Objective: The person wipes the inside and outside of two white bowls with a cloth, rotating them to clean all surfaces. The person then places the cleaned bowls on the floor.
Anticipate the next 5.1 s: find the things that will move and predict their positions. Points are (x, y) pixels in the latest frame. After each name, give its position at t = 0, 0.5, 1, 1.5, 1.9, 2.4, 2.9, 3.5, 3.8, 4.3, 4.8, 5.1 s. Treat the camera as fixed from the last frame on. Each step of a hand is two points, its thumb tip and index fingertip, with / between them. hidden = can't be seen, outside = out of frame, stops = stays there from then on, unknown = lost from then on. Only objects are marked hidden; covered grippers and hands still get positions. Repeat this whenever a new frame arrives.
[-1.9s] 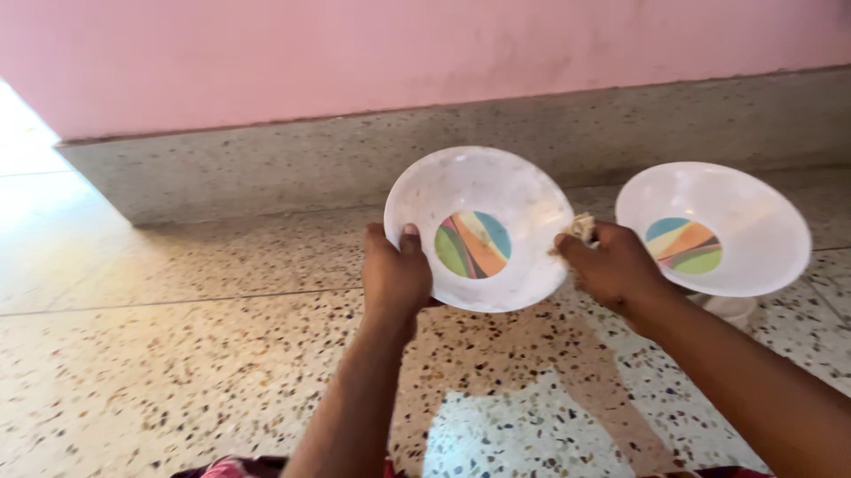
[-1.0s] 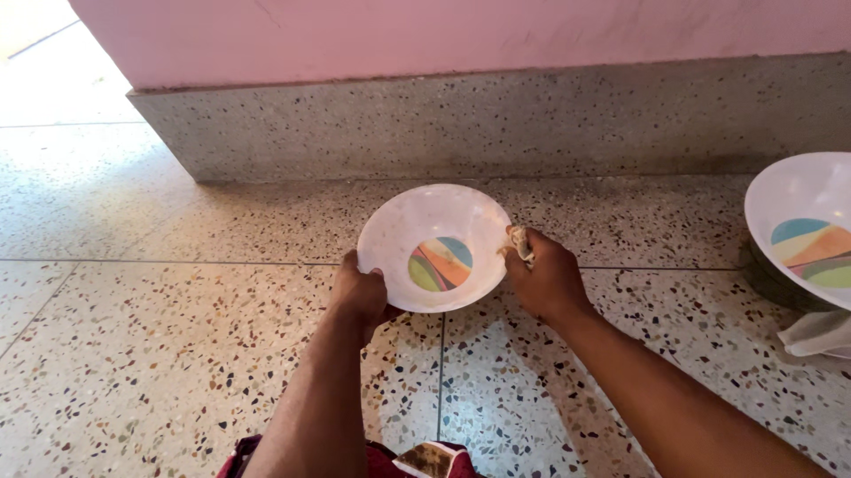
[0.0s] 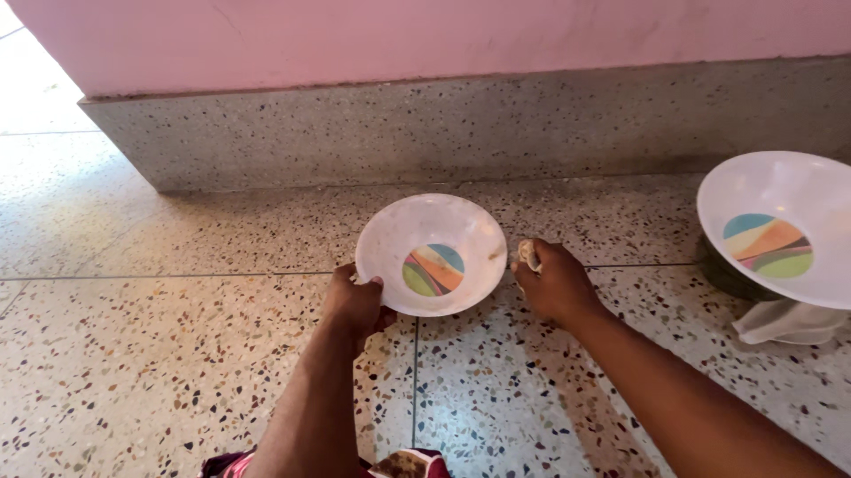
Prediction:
white bowl with colorful center: (787, 230) (787, 230) (787, 230) (787, 230) (768, 223) (670, 247) (610, 248) (631, 230) (602, 234) (603, 232) (601, 244) (575, 245)
beige wiping cloth: (528, 255) (584, 294) (802, 220) outside outside (850, 198) (687, 243) (635, 270) (651, 268) (638, 274) (595, 290) (641, 256)
left hand: (377, 282)/(361, 271) (397, 293)/(381, 275) (517, 239)/(476, 201) (737, 255)/(667, 240) (748, 258)/(727, 248) (655, 303)/(648, 268) (569, 316)/(549, 278) (565, 275)/(561, 247) (538, 261)/(556, 252) (539, 252)/(547, 259) (559, 269)/(549, 261) (536, 259)/(521, 247)
right hand: (514, 264)/(526, 251) (572, 307)/(579, 290) (783, 243)/(787, 217) outside outside (822, 234)/outside (685, 284)/(671, 247) (620, 353)/(608, 277) (698, 341)/(615, 270) (672, 358)/(600, 284) (646, 376)/(579, 303) (658, 318)/(614, 286)

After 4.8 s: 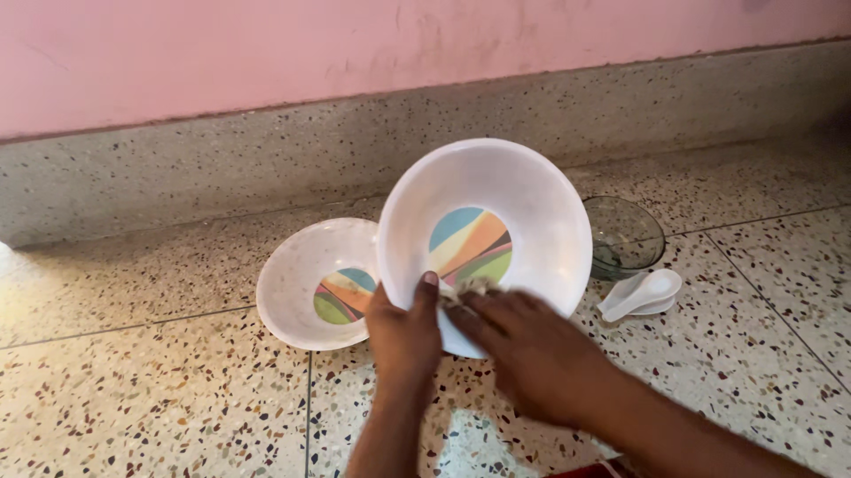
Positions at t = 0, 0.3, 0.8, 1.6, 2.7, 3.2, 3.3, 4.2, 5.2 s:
white bowl with colorful center: (484, 246) (462, 249) (505, 205) (491, 200) (533, 262) (498, 253) (505, 254) (552, 282) (510, 211)
beige wiping cloth: (467, 291) (497, 256) (506, 246) (515, 236) (522, 212) (526, 244) (511, 272) (470, 234) (595, 229)
left hand: (428, 276)/(425, 270) (403, 270)/(395, 259) (463, 277)/(466, 261) (476, 282)/(460, 246) (440, 257)/(471, 276) (404, 252)/(438, 242) (414, 256)/(449, 242) (441, 261)/(488, 263) (439, 240)/(429, 202)
right hand: (514, 362)/(454, 305) (516, 310)/(478, 286) (532, 304)/(492, 267) (537, 273)/(494, 255) (498, 302)/(495, 230) (544, 303)/(506, 265) (513, 322)/(488, 290) (483, 309)/(453, 261) (582, 227)/(568, 225)

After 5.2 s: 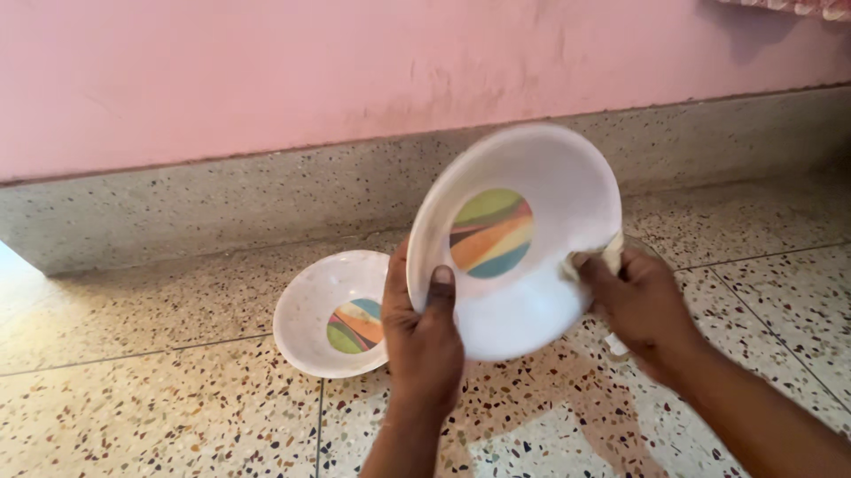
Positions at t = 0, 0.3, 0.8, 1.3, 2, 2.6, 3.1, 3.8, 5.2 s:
white bowl with colorful center: (515, 242) (525, 278) (466, 216) (516, 285) (538, 291) (556, 301) (530, 265) (565, 286) (524, 269)
beige wiping cloth: (597, 259) (618, 247) (549, 304) (568, 244) (549, 261) (497, 267) (488, 309) (499, 277) (494, 333)
left hand: (447, 270)/(438, 234) (448, 275)/(438, 262) (412, 257)/(406, 231) (453, 267)/(466, 266) (466, 273)/(477, 267) (475, 280)/(493, 283) (453, 264)/(473, 252) (496, 331)/(495, 290) (466, 312)/(459, 264)
right hand: (585, 257)/(571, 255) (590, 258)/(597, 244) (533, 322)/(544, 327) (555, 282)/(550, 229) (559, 305)/(550, 249) (488, 318)/(483, 273) (488, 347)/(479, 314) (508, 314)/(486, 258) (506, 365)/(498, 333)

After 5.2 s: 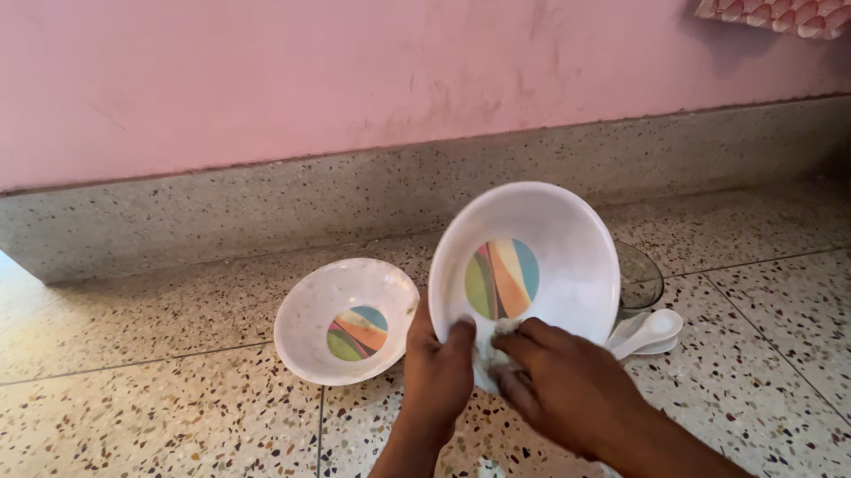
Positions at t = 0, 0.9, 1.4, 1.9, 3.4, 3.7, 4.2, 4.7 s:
white bowl with colorful center: (524, 284) (507, 263) (510, 276) (513, 269) (510, 249) (536, 276) (518, 282) (524, 299)
beige wiping cloth: (495, 347) (503, 326) (497, 328) (531, 278) (548, 278) (606, 225) (604, 243) (603, 260)
left hand: (468, 327)/(460, 279) (418, 293)/(449, 277) (449, 307)/(455, 291) (465, 333)/(454, 287) (432, 293)/(446, 269) (474, 309)/(466, 254) (469, 337)/(485, 265) (450, 320)/(448, 256)
right hand: (507, 379)/(499, 347) (518, 350)/(495, 317) (527, 354)/(488, 325) (543, 330)/(523, 292) (576, 287)/(543, 263) (607, 250)/(595, 206) (507, 334)/(493, 299) (598, 257)/(605, 221)

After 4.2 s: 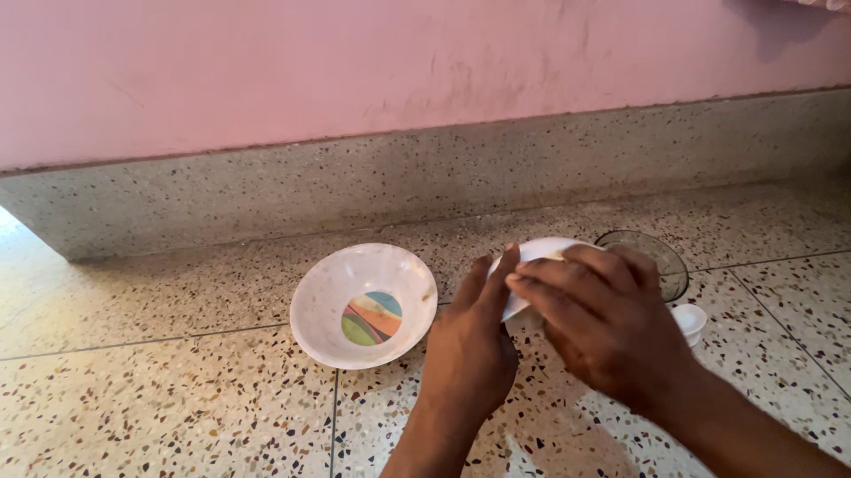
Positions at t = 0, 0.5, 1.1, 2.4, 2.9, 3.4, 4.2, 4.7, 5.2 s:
white bowl with colorful center: (545, 268) (550, 286) (540, 297) (546, 306) (546, 298) (558, 314) (593, 360) (608, 360) (577, 381)
beige wiping cloth: (637, 230) (634, 248) (596, 309) (583, 307) (642, 320) (603, 299) (594, 243) (593, 261) (519, 316)
left hand: (491, 323)/(511, 249) (473, 306)/(471, 240) (479, 322)/(476, 265) (484, 326)/(484, 275) (482, 323)/(483, 270) (491, 332)/(496, 281) (515, 357)/(524, 304) (521, 359)/(533, 300) (529, 340)/(534, 323)
right hand: (532, 321)/(521, 285) (629, 245)/(638, 207) (603, 264)/(580, 274) (577, 287)/(586, 276) (619, 282)/(629, 269) (614, 311)/(617, 277) (580, 304)/(556, 246) (606, 280)/(600, 237) (559, 313)/(553, 298)

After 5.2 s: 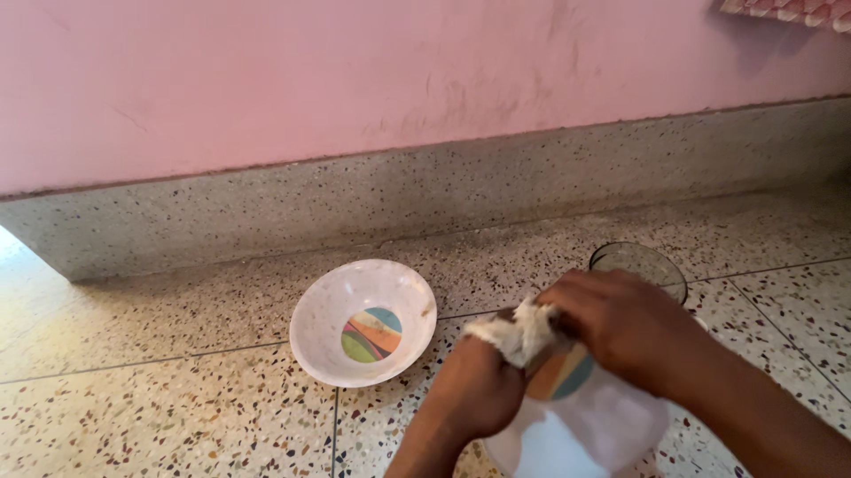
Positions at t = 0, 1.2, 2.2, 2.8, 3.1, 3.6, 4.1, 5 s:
white bowl with colorful center: (574, 398) (540, 326) (580, 360) (580, 368) (578, 360) (587, 372) (583, 369) (545, 381)
beige wiping cloth: (516, 333) (619, 270) (543, 331) (556, 319) (557, 309) (583, 313) (594, 310) (568, 369)
left hand: (525, 358)/(531, 341) (473, 314)/(468, 279) (521, 357)/(510, 297) (516, 349)/(520, 305) (513, 349)/(518, 315) (515, 351)/(523, 333) (505, 357)/(519, 313) (493, 392)/(466, 336)
right hand: (555, 331)/(549, 316) (636, 267)/(629, 265) (580, 291)/(562, 309) (577, 303)/(573, 310) (601, 282)/(586, 292) (613, 252)/(577, 269) (604, 304)/(604, 313) (569, 347)/(564, 349)

